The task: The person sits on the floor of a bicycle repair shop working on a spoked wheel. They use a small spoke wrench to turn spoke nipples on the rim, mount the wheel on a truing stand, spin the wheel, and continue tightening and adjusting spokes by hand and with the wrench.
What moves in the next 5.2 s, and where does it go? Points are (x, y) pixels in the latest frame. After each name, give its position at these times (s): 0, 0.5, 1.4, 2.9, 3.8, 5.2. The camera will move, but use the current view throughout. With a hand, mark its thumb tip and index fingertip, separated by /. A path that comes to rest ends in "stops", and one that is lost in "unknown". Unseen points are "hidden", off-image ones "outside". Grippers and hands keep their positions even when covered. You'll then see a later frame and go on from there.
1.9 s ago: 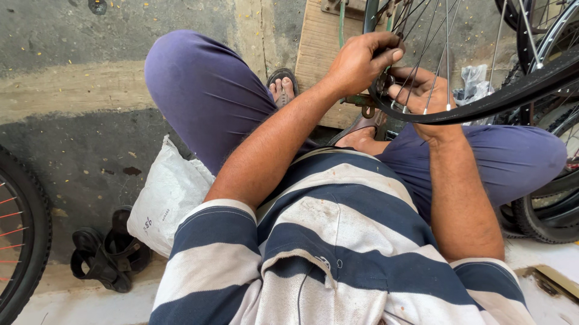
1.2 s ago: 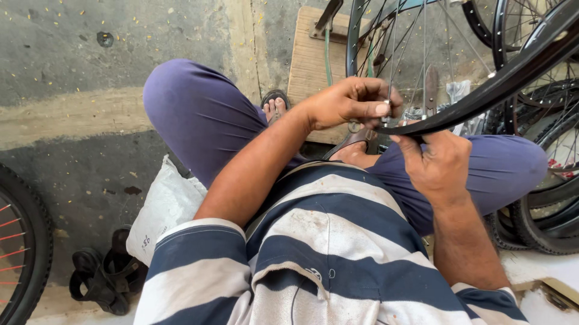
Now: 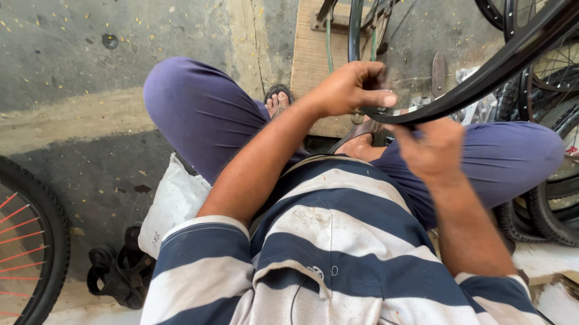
black spoked bicycle wheel without tire: (434, 54) (433, 55) (431, 62) (443, 39) (434, 54) (431, 58)
small round metal spoke wrench: (384, 104) (397, 102) (380, 89) (398, 100) (384, 95) hidden
left hand: (394, 102)/(386, 89) (391, 104)/(401, 86) (381, 69)/(381, 60) (394, 102)/(410, 84) (392, 107)/(396, 95) (389, 90)/(376, 70)
right hand: (389, 119)/(397, 113) (407, 126)/(416, 111) (379, 101)/(386, 80) (410, 122)/(419, 108) (394, 118)/(401, 109) (379, 120)/(383, 115)

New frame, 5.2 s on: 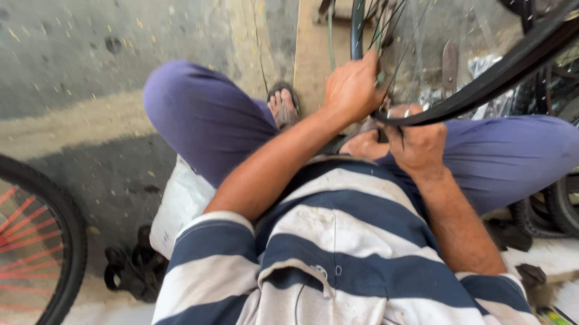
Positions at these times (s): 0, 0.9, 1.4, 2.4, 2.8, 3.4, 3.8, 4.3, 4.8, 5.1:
black spoked bicycle wheel without tire: (434, 54) outside (438, 17) (415, 68) (415, 71) (412, 75) (412, 74) (431, 63) (433, 56) (433, 56)
small round metal spoke wrench: hidden (378, 96) (378, 101) (402, 78) (382, 96) (385, 98) (385, 98) (394, 83) (383, 85) (380, 84)
left hand: (392, 86)/(378, 67) (393, 100)/(383, 89) (378, 105)/(388, 87) (363, 123)/(366, 103) (362, 125)/(365, 105) (362, 126)/(366, 106) (364, 126)/(365, 106) (366, 129)/(365, 106) (388, 59)/(376, 29) (385, 57)/(370, 29)
right hand: (381, 119)/(386, 114) (392, 126)/(397, 111) (404, 128)/(404, 116) (403, 72)/(400, 63) (379, 90)/(375, 89) (388, 77)/(385, 85) (388, 74)/(382, 83) (397, 78)/(396, 70) (389, 86)/(383, 71) (379, 86)/(377, 72)

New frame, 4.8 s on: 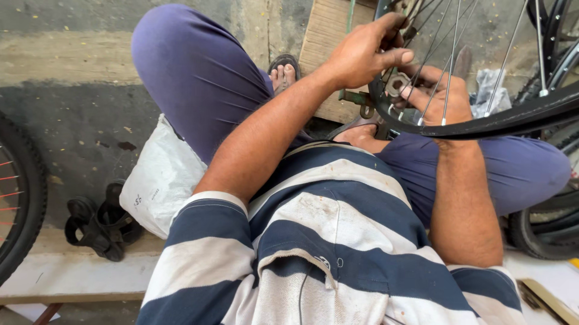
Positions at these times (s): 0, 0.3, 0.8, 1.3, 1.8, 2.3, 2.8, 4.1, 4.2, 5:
black spoked bicycle wheel without tire: (457, 65) (459, 66) (457, 62) (480, 41) (471, 53) (464, 56) (456, 59) (492, 29) (486, 25) (471, 51)
small round metal spoke wrench: (398, 85) (396, 83) (398, 86) (399, 88) (411, 97) (411, 100) (377, 55) (408, 93) (394, 85) (404, 82)
left hand: (409, 58)/(404, 20) (408, 55)/(399, 20) (401, 78)/(392, 58) (412, 96)/(399, 81) (413, 103)/(419, 90) (411, 100)/(427, 90) (395, 70)/(395, 54) (413, 106)/(416, 87) (408, 98)/(401, 75) (401, 88)/(409, 69)
right hand: (404, 88)/(402, 70) (394, 86)/(395, 69) (382, 108)/(398, 104) (394, 117)/(404, 115) (408, 124)/(422, 113) (412, 124)/(425, 115) (401, 123)/(412, 117) (406, 121)/(419, 111) (390, 114)/(402, 108) (403, 123)/(415, 116)

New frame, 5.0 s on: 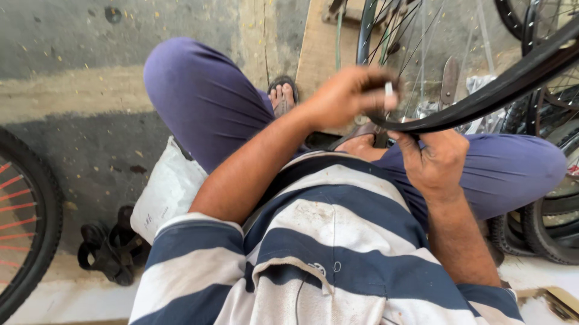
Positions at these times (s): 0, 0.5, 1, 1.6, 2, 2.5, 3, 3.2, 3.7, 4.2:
black spoked bicycle wheel without tire: (443, 59) (436, 68) (438, 68) (458, 36) (457, 42) (437, 61) (437, 67) (439, 63) (458, 36) (419, 59)
small round metal spoke wrench: (389, 92) (380, 90) (383, 89) (380, 94) (394, 107) (366, 65) (385, 96) (383, 94) (402, 104) (368, 91)
left hand: (387, 97)/(394, 80) (384, 100)/(384, 80) (397, 91)/(379, 80) (396, 102)/(387, 86) (392, 103)/(410, 97) (380, 79)/(380, 67) (387, 102)/(394, 88) (395, 102)/(381, 86) (385, 106)/(408, 88) (368, 96)/(368, 73)
right hand: (391, 128)/(401, 120) (400, 128)/(413, 124) (380, 118)/(390, 117) (380, 120)/(388, 114) (402, 130)/(410, 118) (392, 127)/(399, 120) (405, 127)/(417, 121) (387, 123)/(395, 118) (420, 123)/(432, 115) (379, 90)/(377, 72)

